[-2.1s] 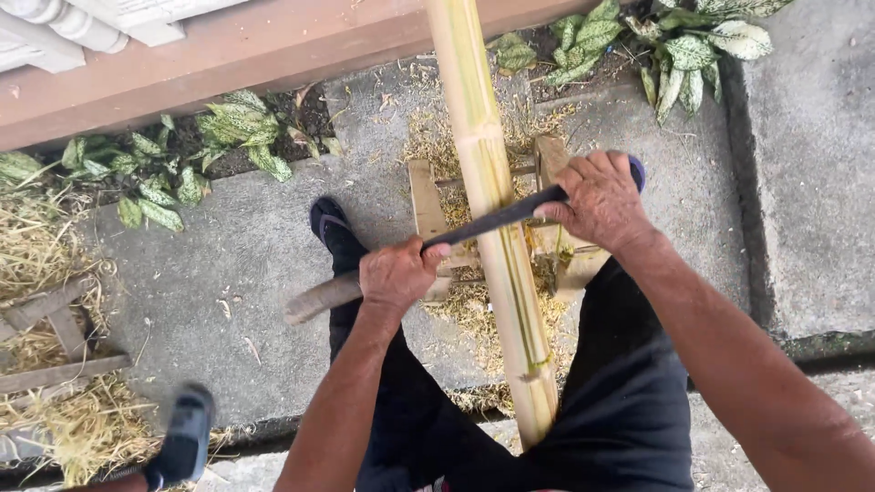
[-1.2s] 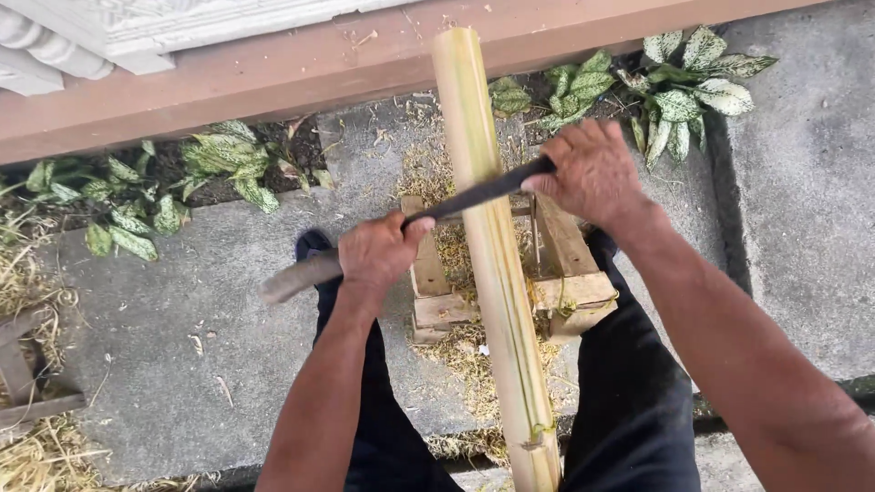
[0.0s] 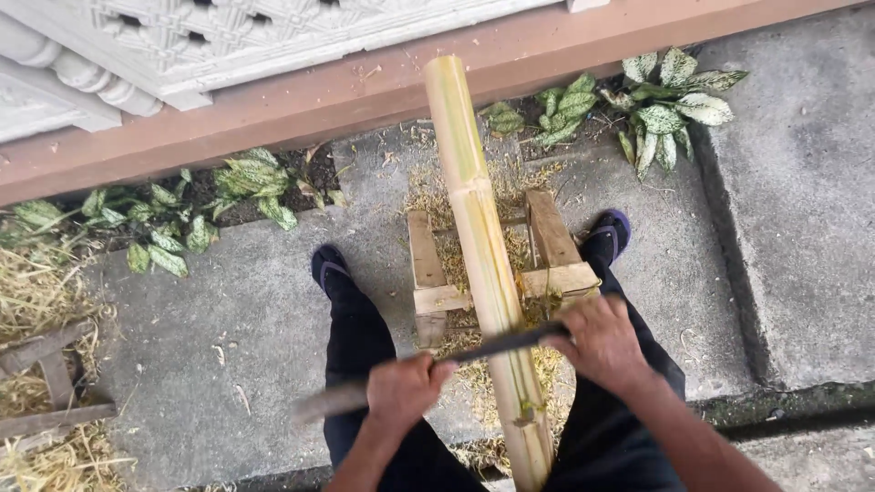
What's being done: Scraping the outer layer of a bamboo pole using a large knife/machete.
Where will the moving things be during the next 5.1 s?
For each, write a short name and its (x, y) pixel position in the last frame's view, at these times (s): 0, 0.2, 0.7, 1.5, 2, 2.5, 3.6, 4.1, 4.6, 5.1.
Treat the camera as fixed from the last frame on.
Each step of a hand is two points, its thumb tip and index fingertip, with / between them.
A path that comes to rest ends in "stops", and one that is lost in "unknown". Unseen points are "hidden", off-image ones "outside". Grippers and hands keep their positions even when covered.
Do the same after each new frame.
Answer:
machete with wooden handle: (458, 358) (430, 245) (449, 348) (427, 254) (459, 404) (480, 419) (491, 388) (484, 397) (430, 301) (431, 328)
left hand: (454, 364)/(426, 374) (426, 256)/(403, 275) (443, 356)/(415, 369) (416, 263)/(392, 276) (463, 402)/(432, 406) (477, 420)/(451, 424) (495, 402)/(469, 407) (487, 398)/(460, 403) (428, 312)/(404, 322) (432, 342)/(408, 346)
right hand: (543, 342)/(558, 313) (509, 226)/(529, 199) (528, 334)/(549, 306) (492, 226)/(512, 202) (549, 382)/(561, 349) (567, 396)/(577, 367) (696, 369)/(723, 347) (574, 382)/(583, 341) (512, 287)/(522, 260) (514, 320)/(524, 292)

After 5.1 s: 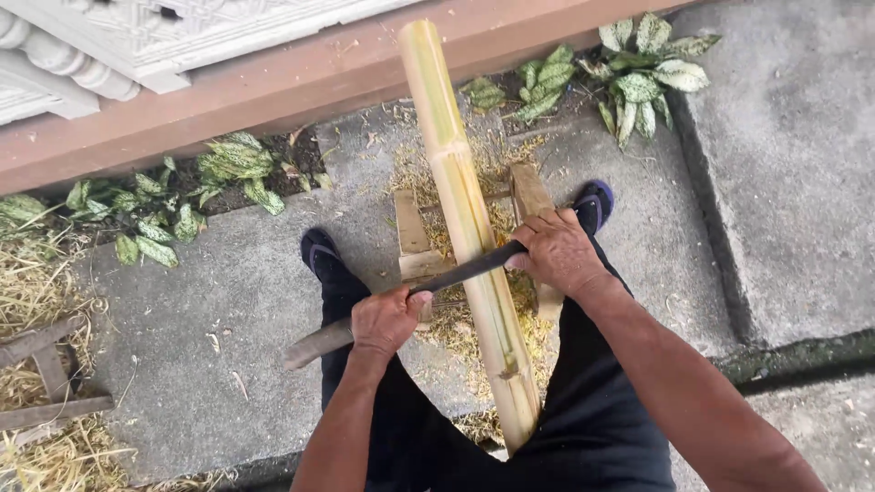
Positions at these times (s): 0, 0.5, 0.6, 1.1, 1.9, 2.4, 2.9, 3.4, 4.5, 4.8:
machete with wooden handle: (431, 286) (433, 293) (437, 305) (452, 367) (483, 368) (462, 323) (460, 342) (478, 354) (474, 383) (492, 357)
left hand: (432, 298)/(409, 306) (429, 306)/(405, 319) (434, 321)/(413, 330) (449, 359)/(426, 371) (469, 364)/(443, 373) (460, 354)/(439, 365) (455, 366)/(436, 376) (470, 361)/(446, 372) (461, 374)/(439, 377) (472, 362)/(451, 375)
right hand: (511, 272)/(520, 245) (506, 273)/(516, 252) (515, 292)/(525, 271) (533, 332)/(543, 308) (700, 280)/(721, 253) (718, 306)/(714, 286) (687, 303)/(681, 290) (680, 296)/(688, 284) (655, 300)/(665, 286) (644, 296)/(654, 286)

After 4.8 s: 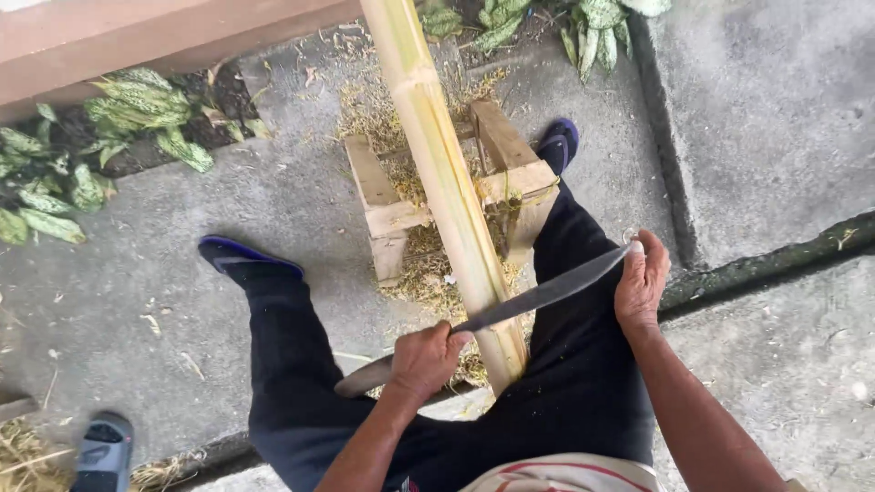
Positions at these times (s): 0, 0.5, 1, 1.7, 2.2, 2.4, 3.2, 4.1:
machete with wooden handle: (485, 317) (469, 296) (477, 331) (411, 212) (372, 124) (382, 130) (423, 274) (380, 152)
left hand: (466, 324)/(443, 339) (463, 338)/(445, 347) (471, 330)/(447, 345) (408, 219)/(391, 238) (381, 117)/(352, 140) (391, 128)/(361, 151) (433, 268)/(404, 284) (384, 160)/(353, 189)
right hand: (636, 243)/(642, 233) (662, 245)/(654, 232) (738, 241)/(717, 211) (497, 180)/(508, 151) (465, 91)/(479, 58) (468, 98)/(484, 67) (515, 239)/(524, 208) (468, 120)/(484, 94)

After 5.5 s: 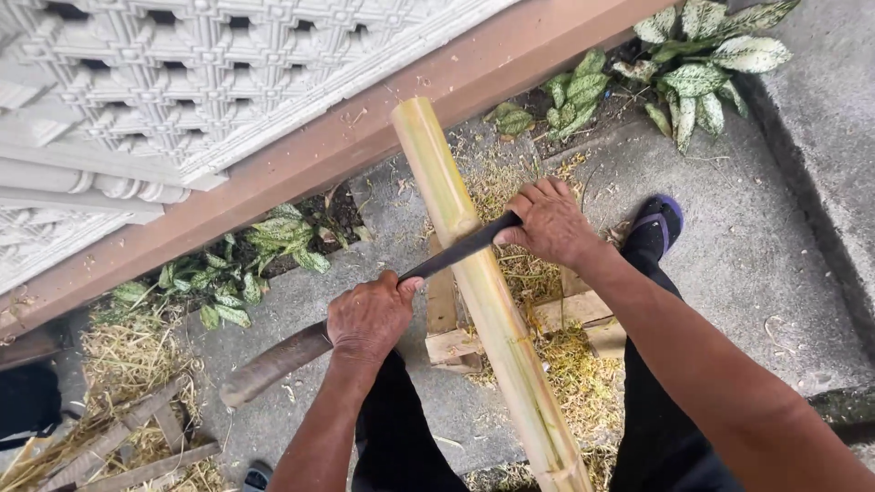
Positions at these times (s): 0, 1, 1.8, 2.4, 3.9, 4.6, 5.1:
machete with wooden handle: (406, 280) (435, 362) (440, 370) (446, 394) (441, 393) (460, 435) (465, 449)
left hand: (414, 276)/(388, 291) (444, 365)/(418, 376) (445, 384)/(417, 389) (451, 403)/(424, 410) (440, 407)/(419, 418) (471, 453)/(450, 461) (475, 467)/(456, 474)
right hand: (493, 243)/(510, 213) (528, 323)/(539, 284) (528, 339)/(545, 305) (534, 359)/(553, 320) (537, 363)/(547, 326) (565, 392)/(576, 359) (575, 416)/(586, 384)

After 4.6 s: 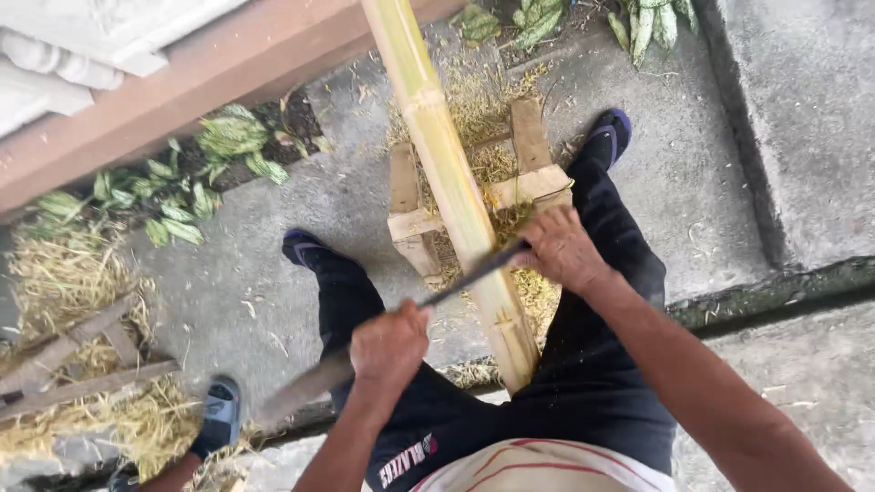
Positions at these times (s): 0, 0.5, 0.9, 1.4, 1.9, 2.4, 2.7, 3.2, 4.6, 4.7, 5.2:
machete with wooden handle: (420, 309) (425, 322) (427, 325) (410, 318) (424, 354) (366, 178) (379, 216) (412, 316) (431, 325) (432, 334) (429, 336)
left hand: (430, 320)/(411, 330) (434, 332)/(416, 343) (424, 338)/(412, 349) (416, 339)/(398, 348) (422, 347)/(404, 354) (362, 190)/(351, 208) (375, 225)/(363, 246) (410, 319)/(392, 328) (434, 324)/(414, 335) stops
right hand: (515, 271)/(526, 242) (524, 292)/(534, 265) (518, 300)/(532, 273) (504, 293)/(515, 270) (508, 324)/(526, 296) (428, 149)/(444, 123) (439, 183)/(457, 154) (488, 303)/(500, 280) (494, 321)/(511, 297) (497, 323)/(514, 300) (508, 318)/(524, 295)

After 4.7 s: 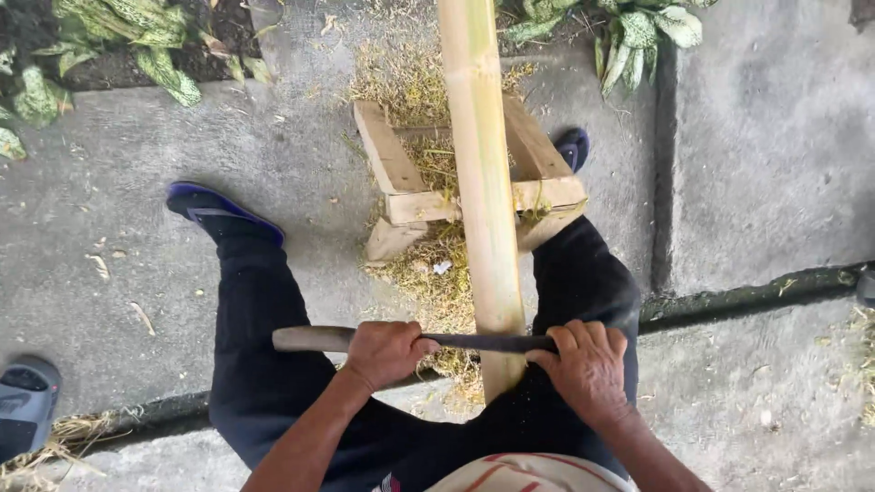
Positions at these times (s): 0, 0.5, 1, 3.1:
machete with wooden handle: (444, 342) (443, 344) (438, 274) (336, 258)
left hand: (438, 343)/(409, 347) (443, 336)/(416, 343) (441, 300)/(407, 307) (332, 319)/(333, 327)
right hand: (530, 341)/(553, 319) (540, 335)/(562, 314) (541, 295)/(561, 270) (476, 149)/(473, 98)

